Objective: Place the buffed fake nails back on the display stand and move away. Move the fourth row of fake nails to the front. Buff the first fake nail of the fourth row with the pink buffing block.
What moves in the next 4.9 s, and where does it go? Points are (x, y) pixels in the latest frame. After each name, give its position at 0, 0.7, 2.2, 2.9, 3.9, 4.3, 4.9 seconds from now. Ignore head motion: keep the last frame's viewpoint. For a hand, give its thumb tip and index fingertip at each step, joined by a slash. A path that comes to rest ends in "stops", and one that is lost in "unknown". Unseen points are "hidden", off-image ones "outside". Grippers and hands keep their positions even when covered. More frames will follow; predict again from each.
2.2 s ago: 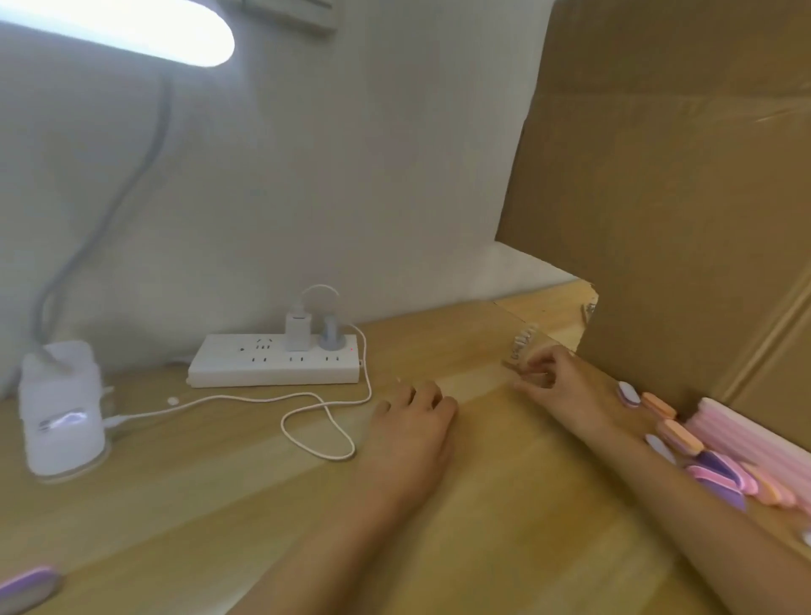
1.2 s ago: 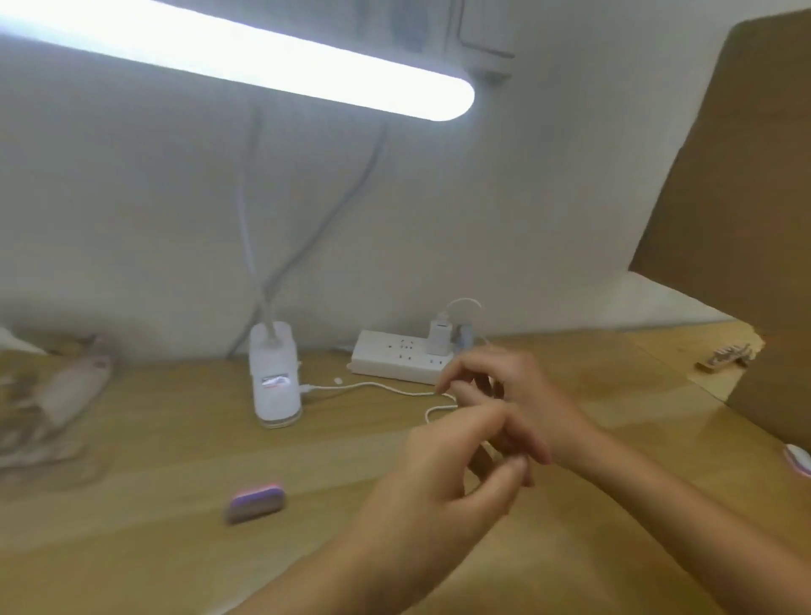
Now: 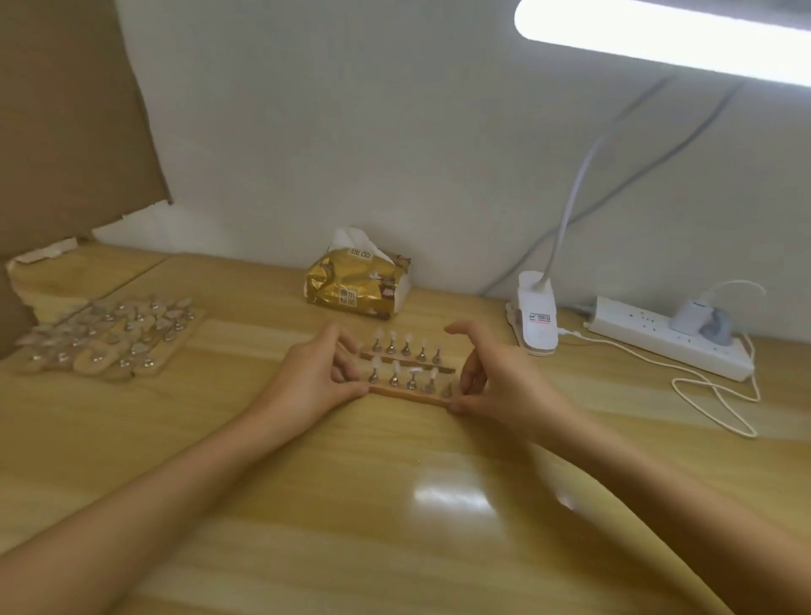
wooden nail display stand: (411, 392) (546, 460) (530, 487) stops
pink and purple buffing block: (542, 401) (542, 401) (538, 387) (536, 383) (542, 380) (539, 389) (536, 392)
fake nail on metal holder: (374, 372) (496, 432) (530, 399) (529, 394) stops
left hand: (368, 390)/(358, 356) (502, 449)/(504, 427) (529, 404)/(527, 403) stops
right hand: (445, 408)/(439, 330) (553, 414)/(539, 387) (543, 394)/(542, 386) (543, 389)/(544, 378) (544, 387)/(545, 379) (543, 392)/(545, 385) (540, 399)/(544, 390)

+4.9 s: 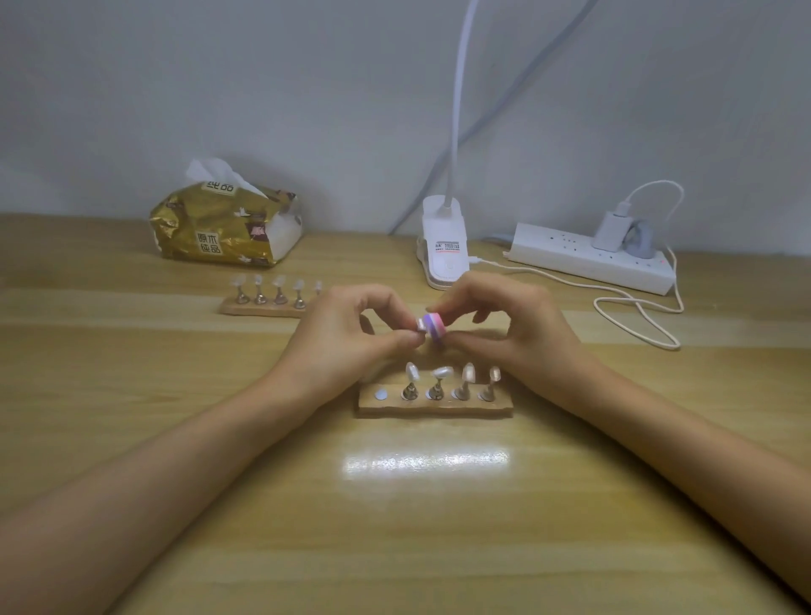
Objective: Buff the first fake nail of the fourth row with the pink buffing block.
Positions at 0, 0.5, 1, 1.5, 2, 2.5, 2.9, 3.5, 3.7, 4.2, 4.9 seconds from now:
pink and purple buffing block: (435, 326) (482, 307) (452, 338) (455, 327) (436, 322) (443, 316) (437, 325) (430, 330) (439, 322) (431, 330) (439, 331)
fake nail on metal holder: (419, 326) (411, 324) (397, 344) (401, 308) (417, 330) (426, 335) (425, 338) (421, 346) (423, 339) (421, 349) (426, 348)
left hand: (424, 338)/(416, 337) (416, 335)/(407, 335) (411, 359)/(399, 348) (415, 322)/(411, 315) (418, 345)/(414, 340) (423, 349)/(421, 344) (424, 352)/(421, 348) (421, 354)/(417, 353) stops
right hand: (437, 333)/(442, 321) (477, 313)/(480, 300) (447, 337)/(452, 328) (453, 340)/(450, 322) (437, 328)/(438, 320) (442, 321)/(442, 316) (439, 327)/(440, 324) (440, 329)/(444, 323) (444, 331)/(449, 322) (440, 336)/(441, 330) (444, 336)/(440, 330)

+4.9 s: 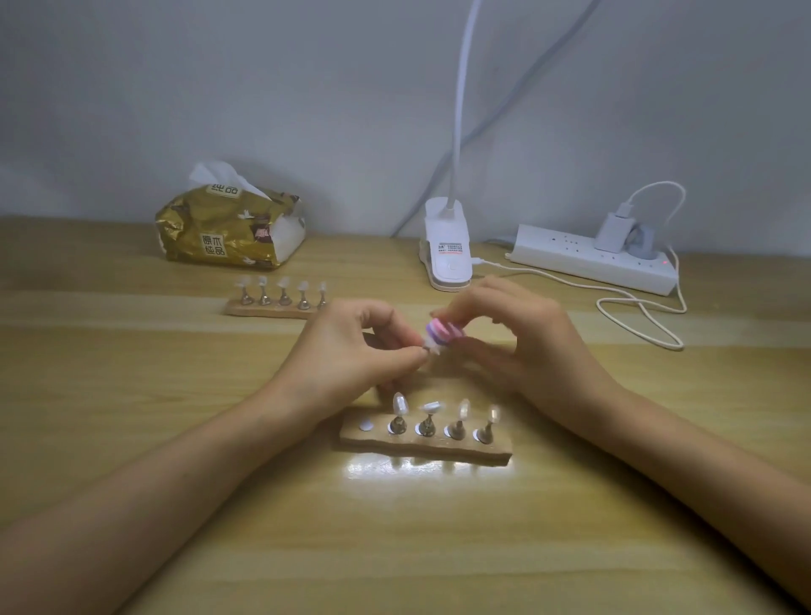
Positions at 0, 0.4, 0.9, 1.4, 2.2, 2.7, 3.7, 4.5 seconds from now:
pink and purple buffing block: (444, 331) (436, 347) (449, 333) (456, 326) (442, 348) (455, 322) (452, 332) (448, 349)
right hand: (448, 337)/(444, 331) (444, 343)/(443, 334) (455, 340)/(451, 331) (454, 334)/(458, 330) (448, 350)/(454, 341) (452, 341)/(454, 326) (453, 340)/(454, 327) (453, 354)/(455, 341)

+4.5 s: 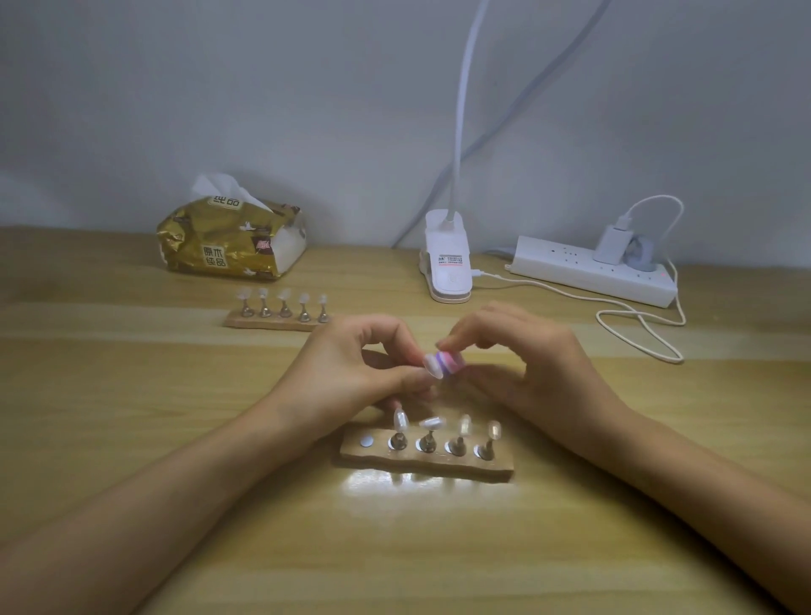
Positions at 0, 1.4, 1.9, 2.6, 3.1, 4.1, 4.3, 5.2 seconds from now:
pink and purple buffing block: (447, 363) (457, 358) (447, 363) (444, 370) (445, 375) (467, 335) (466, 329) (444, 353)
fake nail on metal holder: (432, 366) (434, 378) (435, 379) (433, 383) (431, 382) (419, 339) (427, 343) (432, 370)
left hand: (440, 380)/(428, 376) (437, 393)/(428, 386) (436, 393)/(423, 383) (436, 393)/(431, 384) (437, 394)/(427, 385) (439, 350)/(427, 342) (440, 363)/(428, 352) (431, 388)/(433, 378)
right hand: (453, 367)/(455, 355) (456, 368)/(462, 356) (452, 367)/(456, 356) (455, 367)/(460, 356) (454, 381)/(461, 369) (469, 351)/(470, 332) (464, 344)/(468, 322) (446, 364)/(447, 345)

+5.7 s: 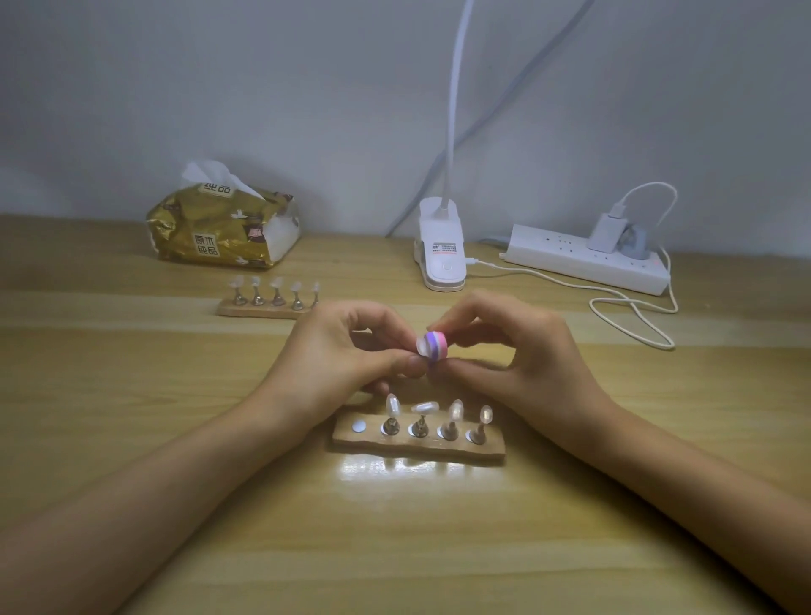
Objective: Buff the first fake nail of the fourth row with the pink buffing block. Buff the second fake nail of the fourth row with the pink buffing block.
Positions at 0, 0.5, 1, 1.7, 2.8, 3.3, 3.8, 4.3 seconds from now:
fake nail on metal holder: (422, 349) (348, 381) (359, 421) stops
fake nail on metal holder: (392, 416) (392, 416) (395, 416) (386, 321) (421, 357) (422, 366) (420, 366) hidden
left hand: (431, 370)/(426, 358) (370, 400)/(361, 392) (380, 433)/(388, 407) (405, 332)/(401, 332) (421, 369)/(423, 363) (422, 379)/(418, 375) (421, 376)/(413, 375) (425, 377)/(423, 371)

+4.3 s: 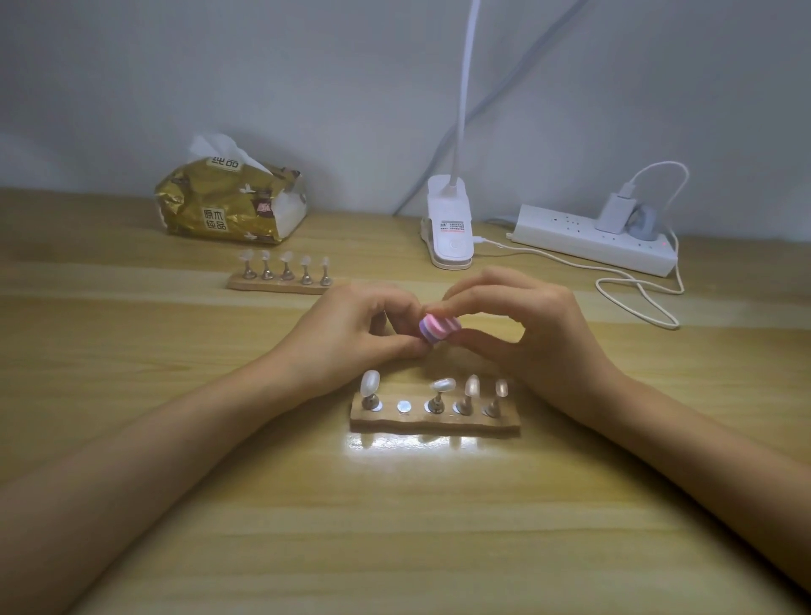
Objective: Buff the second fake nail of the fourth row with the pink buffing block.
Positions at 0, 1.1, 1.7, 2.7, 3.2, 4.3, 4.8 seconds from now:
right hand: (445, 331)/(439, 312) (444, 338)/(446, 324) (449, 341)/(441, 324) (452, 336)/(449, 322) stops

